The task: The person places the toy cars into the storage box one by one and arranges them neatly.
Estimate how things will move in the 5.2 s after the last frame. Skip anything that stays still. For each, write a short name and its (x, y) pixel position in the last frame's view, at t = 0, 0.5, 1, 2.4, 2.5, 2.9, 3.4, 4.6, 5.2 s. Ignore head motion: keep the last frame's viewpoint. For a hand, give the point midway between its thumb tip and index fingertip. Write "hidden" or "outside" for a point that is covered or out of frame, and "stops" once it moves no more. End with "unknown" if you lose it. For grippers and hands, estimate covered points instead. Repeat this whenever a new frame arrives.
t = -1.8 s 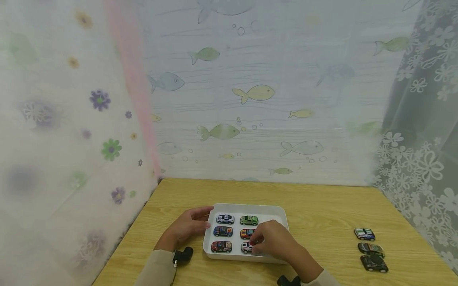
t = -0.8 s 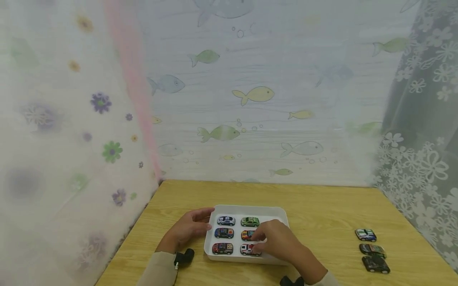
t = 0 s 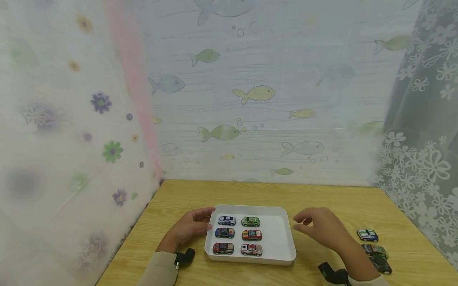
blue, white and green toy car: (368, 235) (368, 235) (368, 235) (357, 234) (355, 233) (346, 233) (341, 232) (326, 232) (317, 223)
right hand: (291, 225) (319, 215) (343, 215) (350, 233) (348, 232) (339, 231) (335, 230) (321, 231) (314, 223)

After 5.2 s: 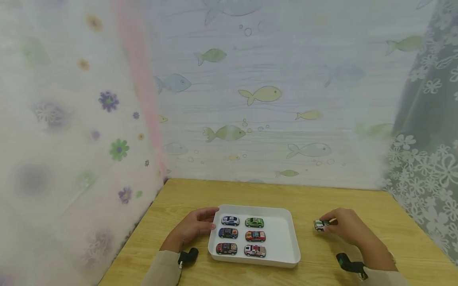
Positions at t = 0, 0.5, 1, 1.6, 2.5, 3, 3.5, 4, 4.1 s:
blue, white and green toy car: (323, 226) (306, 213) (291, 215) (281, 217) (281, 226) stops
right hand: (319, 226) (304, 214) (289, 216) (280, 218) (279, 223) (280, 224) (280, 220) (305, 223) (313, 225)

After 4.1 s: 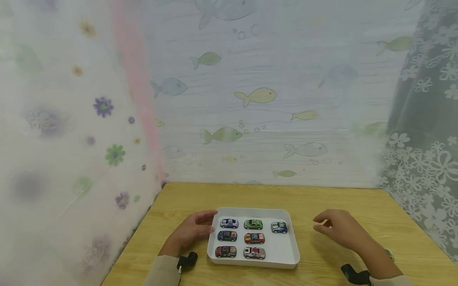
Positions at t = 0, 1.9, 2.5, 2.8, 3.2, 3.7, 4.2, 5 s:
dark green and gray toy car: (389, 255) hidden (350, 246) (348, 246) (346, 245) (334, 243) (329, 241) (310, 217)

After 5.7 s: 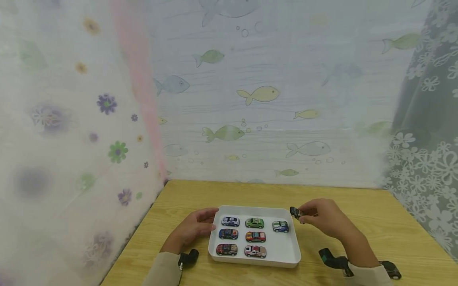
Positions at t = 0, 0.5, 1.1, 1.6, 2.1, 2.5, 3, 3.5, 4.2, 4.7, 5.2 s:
dark green and gray toy car: (297, 213) (284, 219) (280, 232) (280, 240) stops
black toy jeep: (390, 270) (390, 270) (390, 270) (390, 270) (390, 270) (390, 270) (390, 270) (390, 270) (390, 270) (390, 270) (379, 268)
right hand: (296, 215) (284, 221) (281, 236) (279, 239) (278, 235) (278, 238) (277, 237) (284, 229) (334, 233) (371, 251) unknown

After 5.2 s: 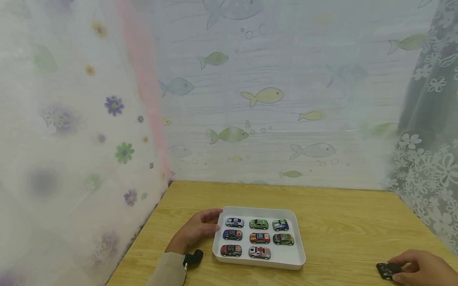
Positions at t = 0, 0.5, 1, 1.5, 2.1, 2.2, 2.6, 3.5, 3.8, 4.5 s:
black toy jeep: (382, 270) (373, 268) (351, 264) (345, 260) (323, 238) (320, 233) (307, 228) (290, 241) (289, 246) (287, 250)

